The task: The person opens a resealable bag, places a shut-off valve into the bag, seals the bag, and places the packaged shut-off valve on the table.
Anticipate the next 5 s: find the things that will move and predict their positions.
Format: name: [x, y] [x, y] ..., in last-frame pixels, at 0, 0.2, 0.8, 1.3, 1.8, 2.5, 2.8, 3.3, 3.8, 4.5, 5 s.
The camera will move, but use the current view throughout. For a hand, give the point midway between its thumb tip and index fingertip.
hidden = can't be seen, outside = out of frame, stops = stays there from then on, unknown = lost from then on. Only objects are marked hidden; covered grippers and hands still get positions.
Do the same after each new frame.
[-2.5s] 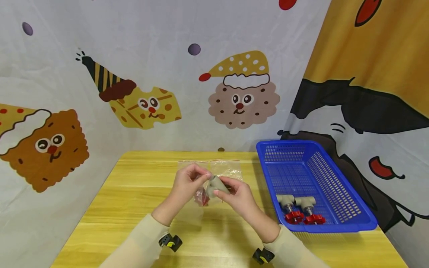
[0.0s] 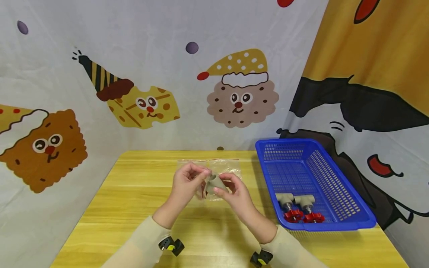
gray shut-off valve with red handwheel: [210, 187] [211, 187] [211, 189] [217, 186] [219, 185] [217, 186] [218, 187] [218, 187] [214, 188] [211, 187] [206, 194]
clear resealable plastic bag: [203, 190] [203, 193] [203, 199] [208, 199] [214, 202] [212, 197] [214, 197] [214, 195] [210, 196] [212, 199] [209, 186]
left hand: [208, 173] [207, 172] [205, 173] [202, 172] [203, 174] [203, 174] [203, 173] [204, 174] [200, 172] [194, 166] [190, 165]
right hand: [216, 184] [217, 184] [217, 184] [224, 183] [228, 181] [228, 182] [234, 183] [232, 184] [232, 194] [233, 183] [233, 179]

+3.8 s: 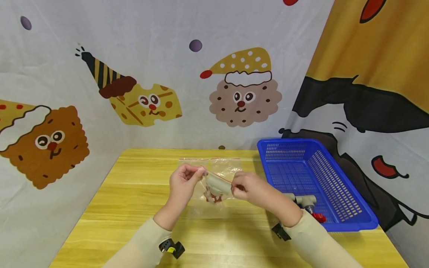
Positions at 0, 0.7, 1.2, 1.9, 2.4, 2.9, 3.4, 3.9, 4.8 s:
gray shut-off valve with red handwheel: [217, 187] [213, 186] [208, 193] [203, 194] [212, 195] [212, 196] [207, 197] stops
clear resealable plastic bag: [212, 195] [214, 198] [212, 185] [207, 186] [212, 186] [215, 188] [209, 190] stops
left hand: [202, 171] [197, 165] [193, 164] [199, 166] [199, 165] [203, 167] [209, 171] stops
right hand: [235, 193] [235, 183] [235, 178] [225, 179] [227, 176] [231, 177] [212, 173] [210, 172] [213, 174]

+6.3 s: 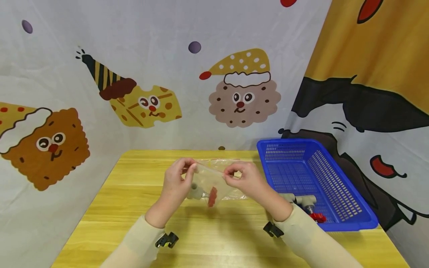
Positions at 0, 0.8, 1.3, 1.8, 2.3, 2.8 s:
gray shut-off valve with red handwheel: [202, 194] [200, 193] [200, 193] [201, 194] [202, 193] [191, 195]
left hand: [197, 166] [192, 164] [190, 163] [190, 164] [193, 165] [186, 165]
right hand: [225, 177] [233, 178] [236, 179] [238, 179] [240, 175] [270, 162]

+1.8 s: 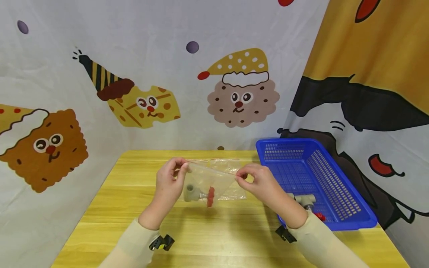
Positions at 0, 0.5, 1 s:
gray shut-off valve with red handwheel: [200, 194] [201, 194] [190, 195]
right hand: [237, 179] [239, 175] [269, 162]

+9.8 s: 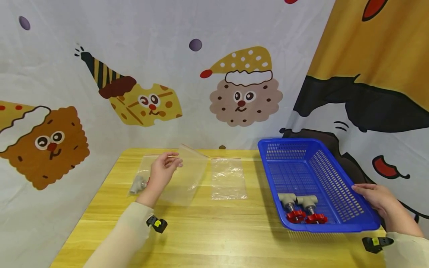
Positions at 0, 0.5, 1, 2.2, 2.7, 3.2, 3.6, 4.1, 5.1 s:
clear resealable plastic bag: [184, 175] [189, 179] [191, 182] [204, 189] [203, 189] [205, 190] [205, 190] [212, 189] [214, 188]
left hand: [180, 158] [182, 157] [187, 159] [203, 166] [203, 167] [204, 168] [204, 167] [214, 178] [211, 183]

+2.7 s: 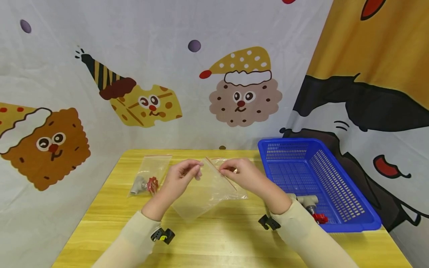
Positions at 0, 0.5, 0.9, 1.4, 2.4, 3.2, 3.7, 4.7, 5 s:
clear resealable plastic bag: [202, 189] [204, 191] [205, 190] [211, 189] [213, 188] [214, 188] [218, 184] [207, 182] [210, 183]
left hand: [202, 167] [203, 169] [203, 167] [213, 178] [210, 183] [208, 184] [200, 185] [205, 170] [204, 173]
right hand: [220, 173] [220, 175] [222, 178] [216, 180] [217, 181] [217, 180] [226, 171] [213, 184] [220, 182]

